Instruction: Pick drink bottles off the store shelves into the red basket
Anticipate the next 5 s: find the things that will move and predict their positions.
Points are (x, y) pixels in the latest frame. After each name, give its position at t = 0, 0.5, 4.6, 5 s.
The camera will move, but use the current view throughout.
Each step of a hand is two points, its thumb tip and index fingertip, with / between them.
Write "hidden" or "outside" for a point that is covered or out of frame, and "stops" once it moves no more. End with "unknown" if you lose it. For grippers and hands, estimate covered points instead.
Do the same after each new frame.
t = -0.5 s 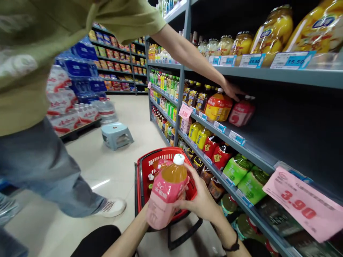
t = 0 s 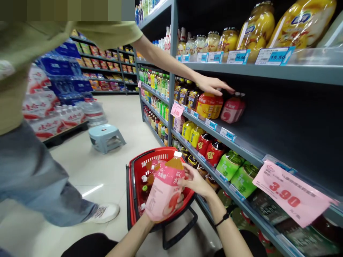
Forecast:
pink-label peach drink bottle: (165, 189) (179, 189) (164, 202) (164, 202)
left hand: (166, 180)/(181, 189) (177, 178)/(183, 177) (165, 213)/(164, 199) (165, 212)/(164, 199)
right hand: (174, 186)/(175, 165) (182, 191)/(183, 169) (173, 207)/(176, 204) (174, 206)/(176, 203)

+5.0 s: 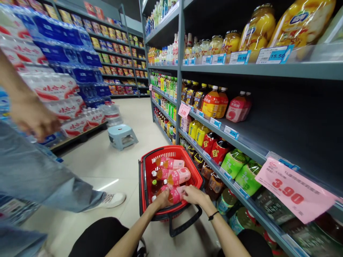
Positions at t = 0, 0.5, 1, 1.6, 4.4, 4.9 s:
pink-label peach drink bottle: (236, 108) (236, 108) (236, 108) (236, 108) (241, 114) (242, 106)
right hand: (180, 198)/(182, 196) (179, 196)/(181, 194) (180, 191)/(182, 190) unknown

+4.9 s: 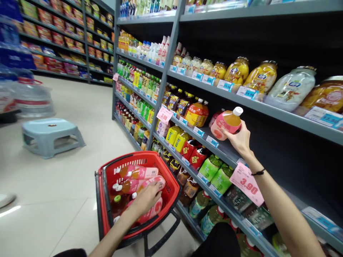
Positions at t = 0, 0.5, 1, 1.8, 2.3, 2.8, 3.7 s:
pink-label peach drink bottle: (226, 124) (191, 173) (190, 178) (182, 167) (192, 169) (183, 170) (164, 166)
left hand: (160, 191)/(163, 187) (192, 188)/(188, 167) (189, 193)/(186, 164) (185, 178)/(176, 169) (192, 187)/(185, 172) (183, 176)/(174, 167) (162, 169)/(163, 168)
right hand: (221, 130)/(233, 120) (191, 180)/(203, 161) (191, 185)/(202, 165) (188, 168)/(193, 155) (201, 162)/(190, 164) unknown

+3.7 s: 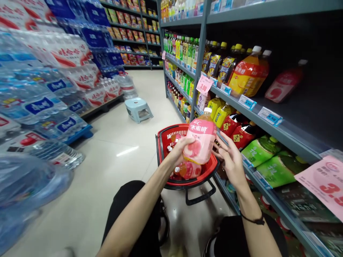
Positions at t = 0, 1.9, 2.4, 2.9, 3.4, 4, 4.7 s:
pink-label peach drink bottle: (199, 138) (182, 144) (177, 143) (180, 142) (177, 143) (185, 135) (185, 135)
orange juice bottle: (245, 74) (245, 74) (242, 74) (248, 77) (230, 83) (197, 136) (208, 142)
left hand: (196, 140)/(198, 140) (197, 154)/(196, 156) (190, 147)/(190, 151) (193, 146)/(194, 149) (193, 139)/(195, 139) (200, 151)/(193, 142) (208, 162)/(193, 140)
right hand: (218, 148)/(219, 133) (249, 77)/(258, 73) (236, 78)/(250, 79) (244, 81)/(257, 80) (225, 90)/(241, 79) (197, 141)/(206, 125) (203, 152)/(214, 122)

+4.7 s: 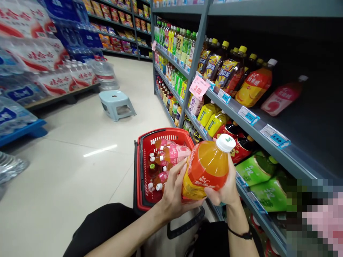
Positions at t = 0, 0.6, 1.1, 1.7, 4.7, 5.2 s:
orange juice bottle: (206, 170) (205, 169) (203, 167) (202, 168) (182, 174) (182, 174)
left hand: (203, 193)/(186, 167) (203, 194)/(184, 168) (207, 196)/(188, 164) (211, 208)/(192, 162) (173, 176)/(177, 168) (174, 179)/(177, 171)
right hand: (200, 187)/(215, 142) (199, 187)/(213, 143) (201, 174)/(209, 144) (209, 160)/(205, 147) (223, 77)/(233, 79) (228, 80)/(233, 83)

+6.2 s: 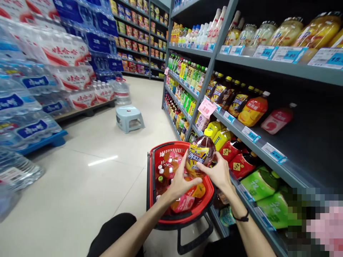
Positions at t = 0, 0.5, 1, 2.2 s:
yellow-capped iced tea bottle: (200, 153) (203, 166) (213, 170) (206, 173)
left hand: (201, 177)/(188, 150) (206, 195)/(193, 157) (206, 197)/(202, 168) (203, 197)/(200, 171)
right hand: (197, 162)/(206, 156) (197, 178)/(212, 157) (225, 168)/(219, 155) (214, 177)/(215, 158)

